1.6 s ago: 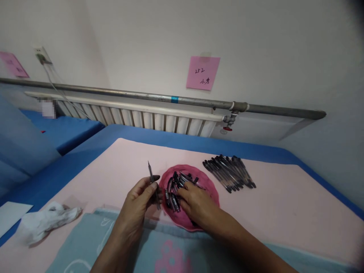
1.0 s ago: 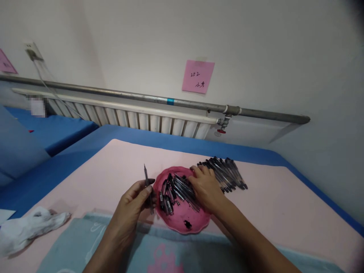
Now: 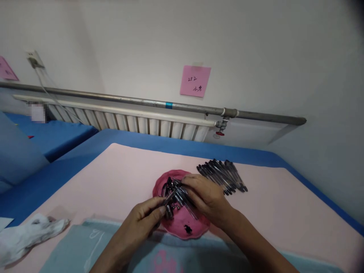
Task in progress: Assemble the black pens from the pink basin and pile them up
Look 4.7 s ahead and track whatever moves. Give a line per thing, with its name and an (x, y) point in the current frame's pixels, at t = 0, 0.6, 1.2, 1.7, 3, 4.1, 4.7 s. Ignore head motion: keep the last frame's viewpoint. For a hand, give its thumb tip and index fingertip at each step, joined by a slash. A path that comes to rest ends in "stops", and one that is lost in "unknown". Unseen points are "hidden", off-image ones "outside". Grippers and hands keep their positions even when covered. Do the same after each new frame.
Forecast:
clear pen barrel with black refill: (165, 202) (166, 204) (163, 205) (155, 200) (161, 205) (164, 205) (161, 201)
black pen grip: (180, 186) (178, 192) (171, 195) hidden hidden hidden hidden
small metal pen tip: hidden hidden hidden hidden (180, 186) (172, 196) (172, 195)
left hand: (168, 205)/(174, 203) (171, 206)/(175, 209) (171, 202)/(172, 193) (160, 191)/(162, 193) (170, 198)/(169, 205) (173, 201)/(174, 205) (166, 194)/(166, 201)
right hand: (189, 187)/(180, 184) (187, 193)/(178, 192) (175, 197)/(174, 186) (180, 197)/(178, 203) (181, 186)/(180, 182) (173, 190)/(176, 192) (179, 185)/(169, 186)

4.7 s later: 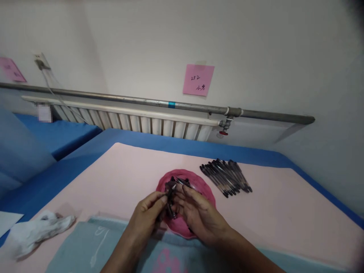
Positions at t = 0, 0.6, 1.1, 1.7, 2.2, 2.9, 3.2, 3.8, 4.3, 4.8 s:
clear pen barrel with black refill: (165, 200) (167, 204) (158, 199) (148, 194) (149, 195) (150, 195) (150, 196) (153, 197) (152, 197) (152, 188)
left hand: (169, 194)/(169, 201) (174, 201)/(176, 203) unknown
right hand: (183, 185)/(173, 185) (177, 190)/(176, 192) (187, 180)/(184, 182) (184, 198)/(183, 201) (185, 198)/(184, 200) (182, 203)/(181, 207) (195, 189)/(192, 190) (191, 181)/(186, 179) (195, 178)/(190, 178) (181, 189)/(177, 185)

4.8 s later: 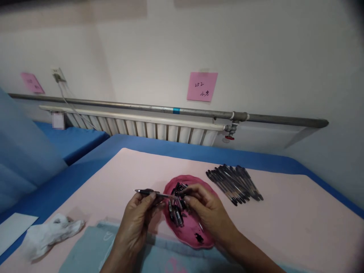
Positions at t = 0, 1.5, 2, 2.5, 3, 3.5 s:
clear pen barrel with black refill: (158, 194) (159, 195) (161, 197) (161, 198) (160, 199) (149, 204)
black pen end plug: (184, 198) (180, 201) (182, 205) (181, 206) (180, 213) hidden
left hand: (158, 193)/(154, 193) (161, 193)/(158, 194) (161, 193)/(157, 195) (161, 193)/(157, 195) (162, 195)/(160, 197) (153, 189)/(152, 186)
right hand: (187, 195)/(184, 191) (181, 201)/(182, 201) (181, 207)/(182, 210) (182, 210)/(181, 215) (177, 215)/(180, 225) (184, 207)/(182, 210)

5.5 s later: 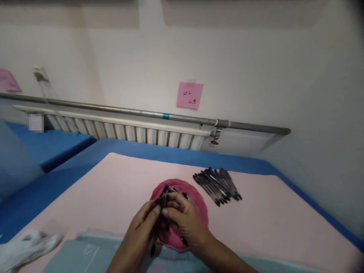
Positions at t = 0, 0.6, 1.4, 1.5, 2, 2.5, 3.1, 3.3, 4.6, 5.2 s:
clear pen barrel: hidden hidden hidden (182, 196) (149, 214) (149, 216) (158, 219) (161, 219) (144, 215) (144, 217)
black ink refill: hidden hidden hidden hidden hidden hidden (190, 183) (181, 195) (149, 186) hidden
left hand: (161, 204)/(166, 200) (155, 202)/(157, 197) (156, 203)/(158, 200) (156, 201)/(158, 199) (151, 197)/(153, 195) (153, 198)/(155, 195) (164, 206)/(167, 211) (168, 211)/(171, 215) (149, 197)/(151, 198) (150, 198)/(151, 204)

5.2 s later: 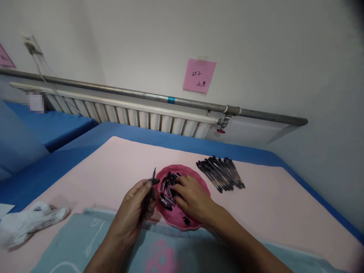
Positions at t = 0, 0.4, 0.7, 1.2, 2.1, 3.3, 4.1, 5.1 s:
clear pen barrel: (148, 199) (150, 197) (159, 205) (161, 205) (164, 204) (162, 201) (151, 200) (156, 202)
black pen grip: hidden hidden (181, 172) (178, 177) (180, 180) (167, 196) hidden hidden
left hand: (154, 181)/(155, 186) (156, 181)/(157, 186) (170, 191)/(168, 201) (171, 193)/(171, 202) (172, 194)/(171, 204) (174, 209)/(173, 186) (161, 184)/(157, 196) (165, 187)/(161, 201)
right hand: (176, 194)/(174, 194) (174, 189)/(172, 192) (184, 171)/(179, 172) (181, 177)/(177, 179) (185, 178)/(179, 179) (168, 195)/(170, 200) (178, 193)/(176, 197) (180, 182)/(178, 182)

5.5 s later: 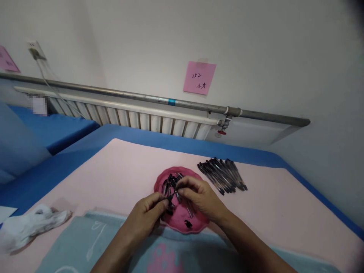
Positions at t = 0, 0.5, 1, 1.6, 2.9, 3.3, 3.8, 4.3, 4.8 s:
clear pen barrel: (162, 207) (163, 209) (162, 209) (159, 220) (163, 207) (164, 206) (164, 205) (160, 203) (157, 201)
small metal pen tip: (177, 190) (177, 195) (176, 198) (177, 202) (174, 192) (174, 194) (174, 193) hidden hidden
right hand: (179, 190)/(177, 188) (183, 192)/(175, 195) (181, 196)/(175, 194) (183, 199)/(176, 199) (175, 190)/(173, 189) (174, 191)/(175, 191) (174, 192)/(173, 189) (182, 182)/(179, 180) (200, 182)/(194, 179)

